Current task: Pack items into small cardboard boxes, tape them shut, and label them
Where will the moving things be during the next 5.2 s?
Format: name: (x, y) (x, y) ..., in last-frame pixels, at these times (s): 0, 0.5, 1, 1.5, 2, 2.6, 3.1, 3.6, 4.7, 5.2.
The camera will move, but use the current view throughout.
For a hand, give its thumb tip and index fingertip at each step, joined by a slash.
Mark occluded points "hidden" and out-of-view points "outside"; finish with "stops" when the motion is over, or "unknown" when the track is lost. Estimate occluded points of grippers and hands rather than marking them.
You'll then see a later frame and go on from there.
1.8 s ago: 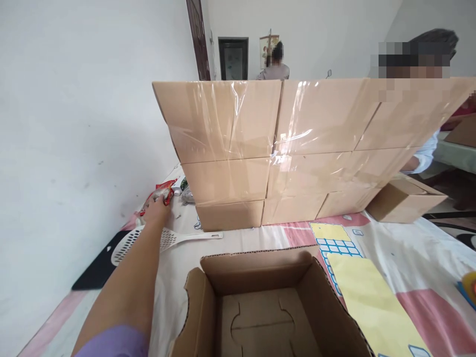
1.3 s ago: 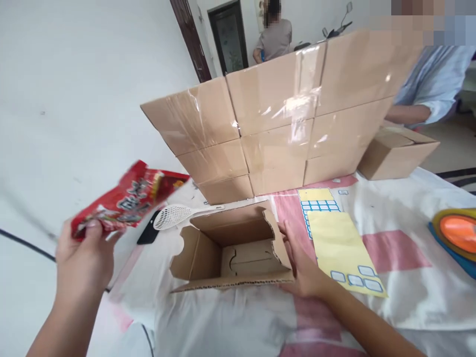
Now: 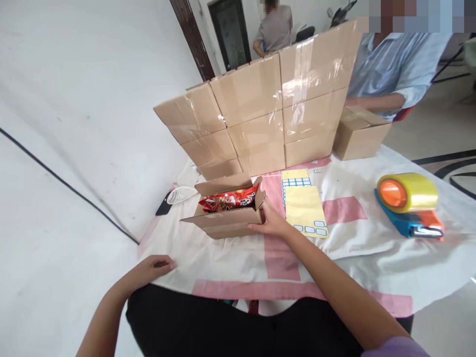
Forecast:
small cardboard box: (227, 212) (225, 211) (225, 207) (221, 207) (220, 211) (219, 214) (221, 219) (240, 211) stops
tape dispenser with yellow roll: (408, 202) (408, 202) (408, 202) (408, 202) (408, 202) (408, 202) (408, 202) (408, 202) (408, 202) (378, 202)
right hand: (247, 228)/(250, 196) (248, 227)/(250, 197) (248, 227)/(251, 197) (247, 229)/(252, 192) (249, 229)/(253, 189) (248, 225)/(244, 201) (242, 212)/(247, 208) unknown

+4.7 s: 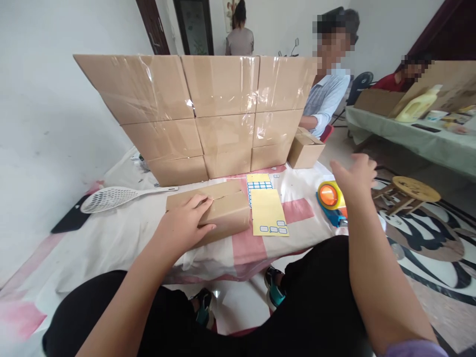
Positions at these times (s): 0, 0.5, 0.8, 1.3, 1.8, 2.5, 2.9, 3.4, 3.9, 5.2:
small cardboard box: (212, 210) (207, 212) (204, 213) (205, 213) (208, 209) (202, 210) stops
tape dispenser with yellow roll: (331, 201) (318, 202) (314, 201) (306, 197) (275, 197) (257, 212) (255, 216) (256, 214) (265, 213) (286, 202)
right hand: (328, 162)/(342, 157) (312, 182)/(324, 183) unknown

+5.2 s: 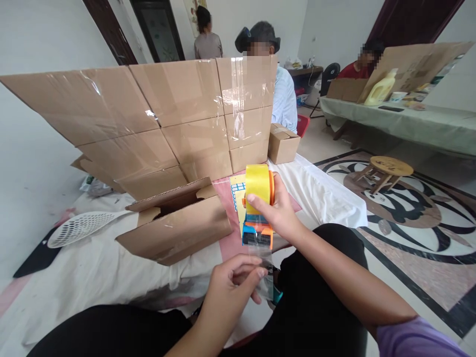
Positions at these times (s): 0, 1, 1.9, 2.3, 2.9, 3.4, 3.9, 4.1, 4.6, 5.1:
tape dispenser with yellow roll: (259, 201) (261, 198) (260, 203) (254, 212) (250, 219) stops
left hand: (268, 268)/(263, 266) (259, 265)/(256, 263) (256, 257)/(254, 266) (248, 254)/(251, 259) (244, 252)/(246, 260) (250, 260)/(250, 262) (248, 257)/(248, 267) (246, 254)/(249, 269) (244, 252)/(247, 270) (242, 250)/(249, 267)
right hand: (248, 193)/(261, 182) (253, 192)/(263, 180) (255, 190)/(264, 186) (251, 191)/(258, 187) (246, 195)/(253, 196) (245, 196)/(250, 199) (247, 195)/(251, 197) stops

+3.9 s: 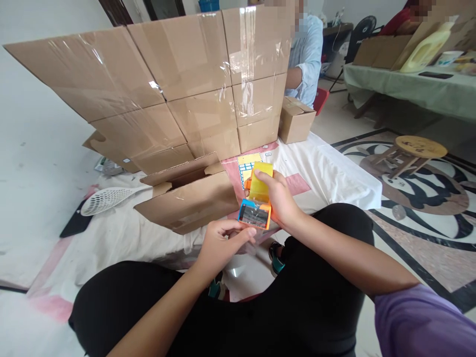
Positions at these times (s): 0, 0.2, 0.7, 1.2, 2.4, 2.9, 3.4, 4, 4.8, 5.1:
small cardboard box: (187, 196) (187, 196) (187, 196) (187, 196) (187, 196) (187, 196) (187, 196) (199, 199) stops
tape dispenser with yellow roll: (258, 194) (259, 194) (259, 194) (259, 194) (297, 167) stops
piece of clear tape: hidden hidden hidden hidden (238, 214) (224, 210) (227, 208) (201, 214) (189, 184) (189, 183)
left hand: (254, 228)/(254, 237) (252, 225)/(255, 238) (251, 223)/(253, 240) (249, 222)/(255, 237) (234, 212)/(238, 210) (219, 210)/(226, 205) (179, 197)/(168, 178) (178, 192)/(186, 184) (182, 196)/(173, 172) (186, 200)/(176, 172)
right hand: (254, 169)/(259, 173) (255, 169)/(260, 171) (254, 169)/(259, 171) (255, 169)/(261, 173) (291, 148)/(299, 148) (226, 207)/(226, 207) (229, 219)/(227, 222) (210, 200)/(210, 202) (191, 178)/(192, 177) (190, 180)/(187, 178)

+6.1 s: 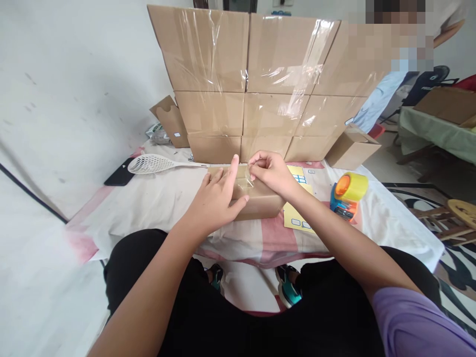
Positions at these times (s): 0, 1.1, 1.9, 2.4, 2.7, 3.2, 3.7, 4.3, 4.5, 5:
piece of clear tape: (246, 178) (252, 139) (250, 184) (247, 185) (244, 177) (243, 180) (242, 181) (243, 181) (242, 180) (248, 183)
left hand: (245, 195)/(239, 156) (247, 192)/(236, 153) (243, 198)/(232, 154) (241, 202)/(243, 162) (240, 202)/(250, 175) (241, 206)/(250, 189) (239, 205)/(250, 189) (239, 204)/(252, 190) (240, 203)/(252, 192) (239, 202)/(253, 195)
right hand: (250, 170)/(250, 167) (256, 162)/(250, 145) (253, 169)/(256, 174) (246, 167)/(250, 174) (246, 169)/(248, 174) (245, 169)/(249, 175) (245, 171)/(249, 176) (248, 170)/(254, 168) (243, 174)/(249, 170) (297, 163)/(301, 166)

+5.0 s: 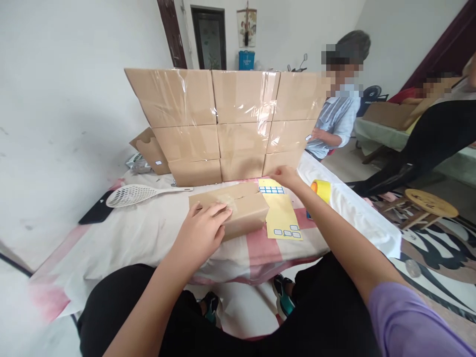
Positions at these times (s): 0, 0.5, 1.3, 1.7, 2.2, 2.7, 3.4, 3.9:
right hand: (271, 177)/(275, 179) (289, 186)/(288, 184) (283, 239)/(281, 234) (289, 238)/(290, 233) (288, 235)/(287, 231) (298, 227)/(291, 225) (293, 239)/(287, 236) (293, 238)/(286, 235)

